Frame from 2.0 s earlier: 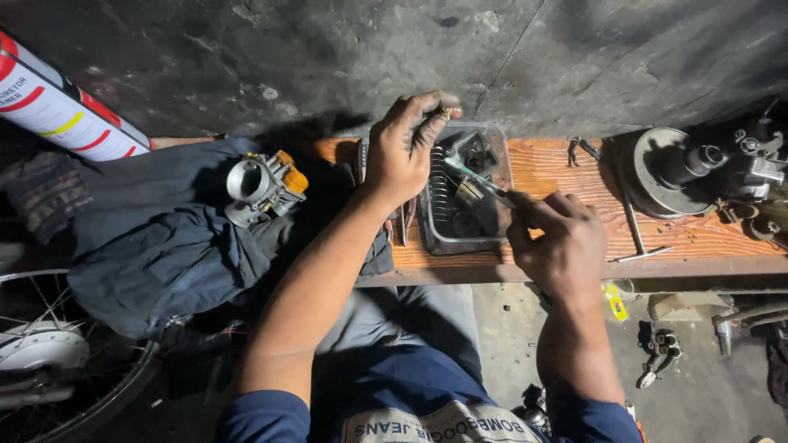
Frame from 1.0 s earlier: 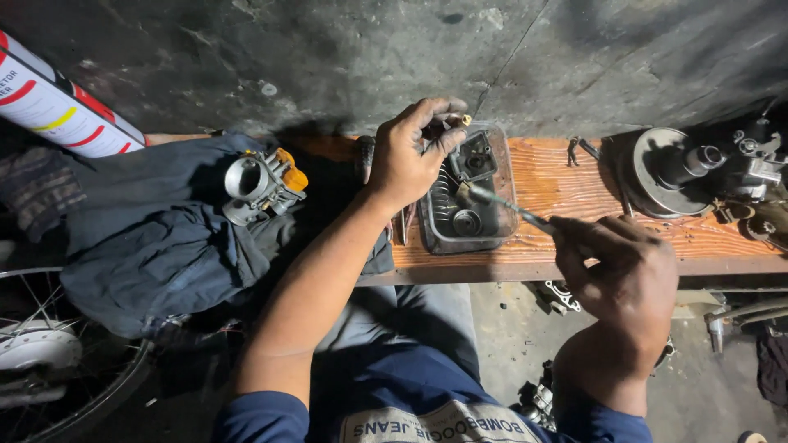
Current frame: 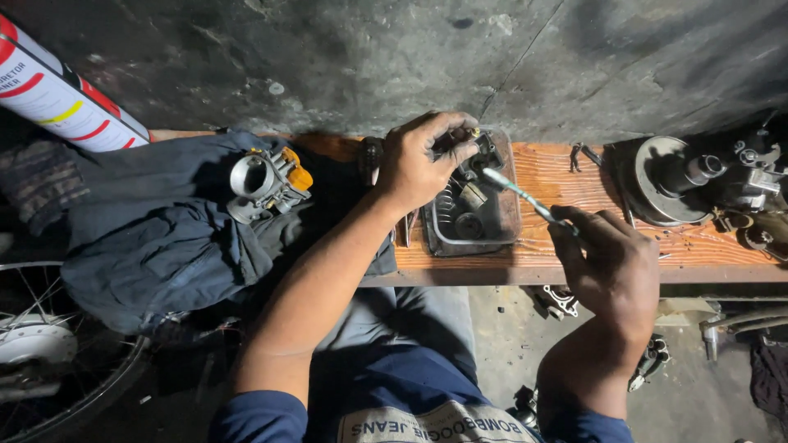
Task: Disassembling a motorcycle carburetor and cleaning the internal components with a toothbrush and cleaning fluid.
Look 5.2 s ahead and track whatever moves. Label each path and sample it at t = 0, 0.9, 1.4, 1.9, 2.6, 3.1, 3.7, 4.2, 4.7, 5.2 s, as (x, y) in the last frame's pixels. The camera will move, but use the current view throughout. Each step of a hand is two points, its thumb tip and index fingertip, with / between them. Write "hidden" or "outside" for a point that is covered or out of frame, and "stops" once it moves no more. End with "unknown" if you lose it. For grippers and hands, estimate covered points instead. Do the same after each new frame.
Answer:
green and white toothbrush: (532, 201) (519, 180) (525, 185) (530, 193) (531, 194) (526, 200) (515, 201) (512, 197) (524, 198) (523, 196)
left hand: (476, 140)/(474, 124) (469, 129)/(471, 118) (474, 137)/(476, 130) (472, 134)/(476, 127) (476, 136)/(476, 131) (474, 133)/(469, 125) (472, 128)/(462, 126) (473, 130)/(473, 121) (470, 125)/(472, 115) (466, 124)/(469, 114)
right hand: (556, 228)/(553, 212) (528, 205)/(533, 189) (531, 207)/(538, 194) (534, 216)/(542, 205) (533, 215)/(543, 206) (529, 222)/(540, 212) (520, 223)/(532, 215) (514, 215)/(527, 204) (526, 217)/(539, 208) (525, 215)/(540, 206)

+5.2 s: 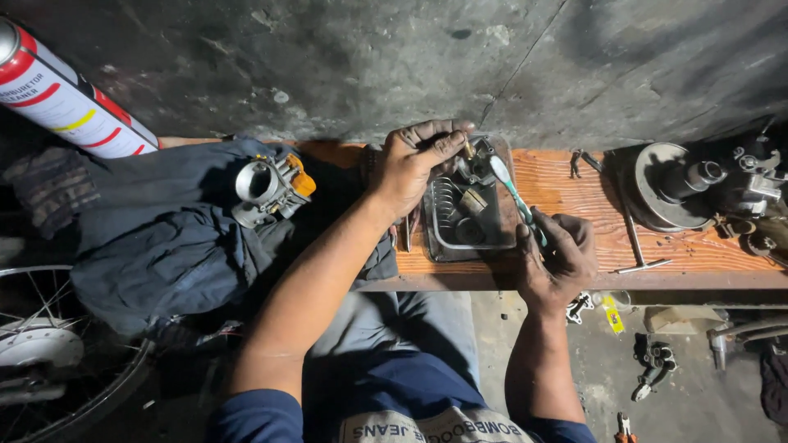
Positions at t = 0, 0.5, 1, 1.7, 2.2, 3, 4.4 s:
green and white toothbrush: (520, 203) (517, 203) (523, 197) (528, 204) (531, 201) (540, 206) (539, 194)
small brass carburetor jet: (468, 146) (465, 148) (480, 159) (480, 162) (479, 166) (475, 179) (468, 183)
left hand: (463, 133)/(467, 123) (466, 135)/(476, 117) (479, 162)/(488, 144) (487, 165)/(487, 154) (485, 168)/(484, 157) (482, 181)/(484, 164) (472, 190)/(475, 177)
right hand: (522, 222)/(536, 212) (523, 224)/(536, 214) (527, 214)/(541, 204) (537, 221)/(547, 212) (534, 215)/(544, 203) (545, 221)/(557, 209) (560, 199)/(561, 189)

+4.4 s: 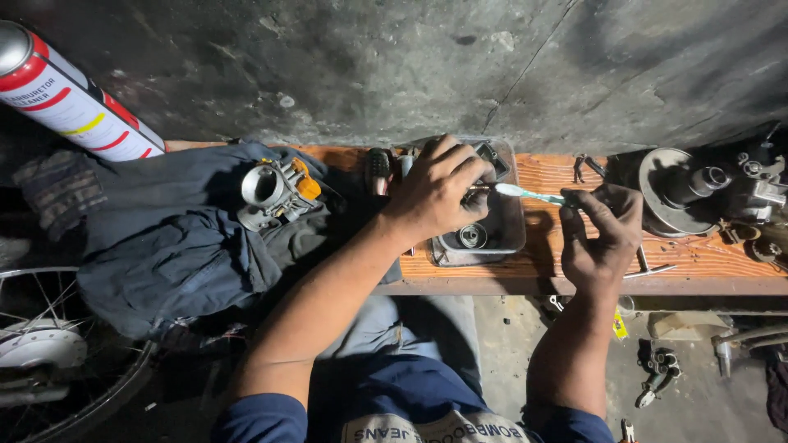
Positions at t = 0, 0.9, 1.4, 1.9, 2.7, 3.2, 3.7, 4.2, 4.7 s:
green and white toothbrush: (548, 198) (534, 178) (525, 170) (508, 176) (512, 176) (510, 183) (525, 177) (527, 164) (507, 137)
small brass carburetor jet: (478, 187) (474, 186) hidden hidden hidden (479, 181) (482, 177) (471, 169) (470, 162)
left hand: (481, 194)/(485, 181) (482, 186)/(482, 177) (487, 181)/(482, 170) (486, 181)/(480, 172) (486, 181)/(481, 173) (491, 185)/(485, 173) (491, 182)/(485, 169) (484, 174)/(483, 157) (486, 148)/(488, 133)
right hand: (569, 203)/(570, 193) (551, 175)/(550, 165) (541, 169)/(551, 164) (519, 173)/(531, 168) (527, 174)/(535, 166) (524, 176)/(532, 170) (539, 174)/(548, 167) (537, 162)/(545, 155) (514, 133)/(541, 125)

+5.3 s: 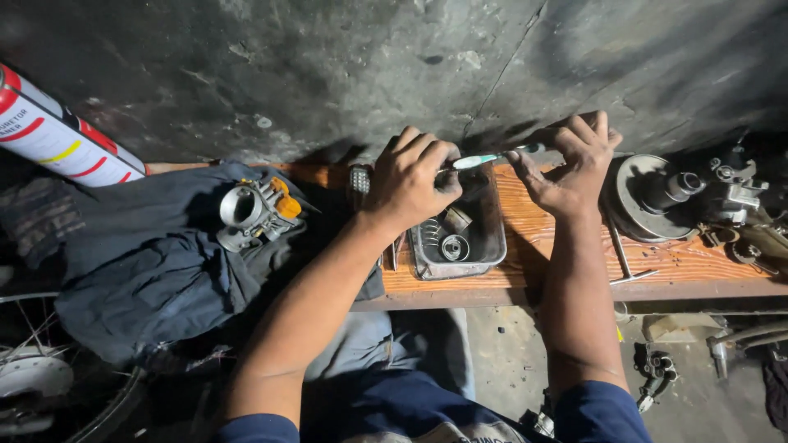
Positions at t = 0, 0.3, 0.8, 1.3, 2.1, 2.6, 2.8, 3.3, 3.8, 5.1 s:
green and white toothbrush: (502, 154) (502, 155) (496, 158) (484, 165) (486, 161) (506, 156) (506, 156) (504, 159) (511, 151) (511, 150)
small brass carburetor jet: (443, 170) (444, 170) hidden hidden hidden (447, 169) (448, 168) (448, 166) (450, 157) (447, 151)
right hand: (513, 154)/(535, 152) (515, 156)/(535, 150) (510, 157)/(529, 152) (497, 164)/(512, 156) (501, 160)/(518, 153) (517, 161)/(535, 149) (518, 155)/(538, 148) (516, 158)/(531, 150) (517, 152)/(524, 146) (520, 149)/(526, 143)

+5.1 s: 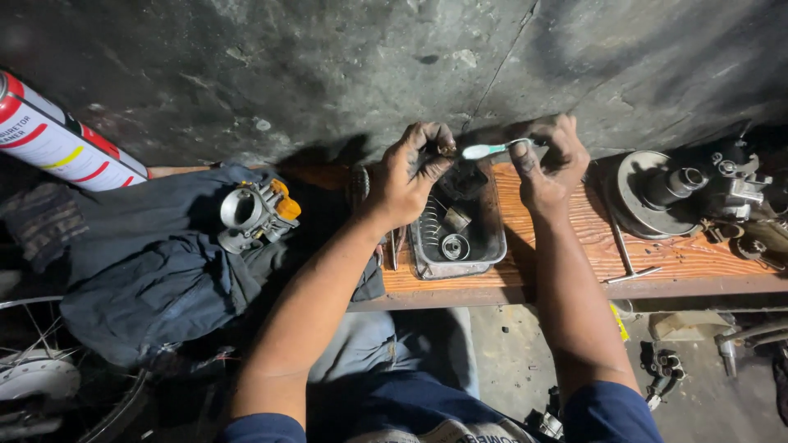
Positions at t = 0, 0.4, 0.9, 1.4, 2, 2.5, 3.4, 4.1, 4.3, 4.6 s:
left hand: (453, 155)/(452, 147) (441, 146)/(441, 139) (434, 138)/(432, 131) (442, 145)/(441, 139) (441, 144)/(439, 138) (454, 153)/(449, 141) (445, 143)/(447, 126) (445, 140)/(449, 130) (443, 140)/(445, 133) (450, 144)/(450, 141)
right hand: (516, 145)/(523, 140) (509, 144)/(523, 140) (507, 141)/(519, 136) (507, 144)/(517, 141) (506, 144)/(516, 139) (513, 146)/(521, 143) (504, 148)/(516, 136) (499, 147)/(513, 135) (500, 152)/(516, 141) (515, 150)/(527, 141)

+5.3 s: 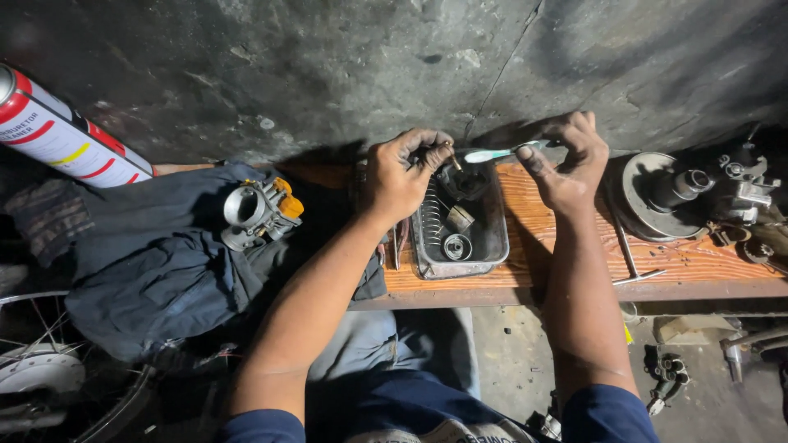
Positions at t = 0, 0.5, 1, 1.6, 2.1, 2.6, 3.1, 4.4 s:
green and white toothbrush: (512, 150) (514, 156) (502, 160) (503, 152) (496, 155) (493, 157) (477, 168) (503, 160)
small brass carburetor jet: (453, 158) (449, 152) (447, 151) (436, 137) (437, 142) (437, 144) (442, 152) (442, 153)
left hand: (454, 145)/(452, 144) (449, 144)/(450, 144) (441, 139)/(444, 140) (429, 125)/(431, 127) (435, 130)/(435, 130) (432, 129)/(434, 127) (446, 136)/(447, 143) (443, 139)/(447, 137)
right hand: (518, 153)/(530, 143) (521, 158)/(531, 148) (511, 159)/(524, 151) (510, 152)/(525, 138) (503, 154)/(525, 137) (500, 156)/(523, 140) (487, 169)/(506, 148) (511, 162)/(535, 141)

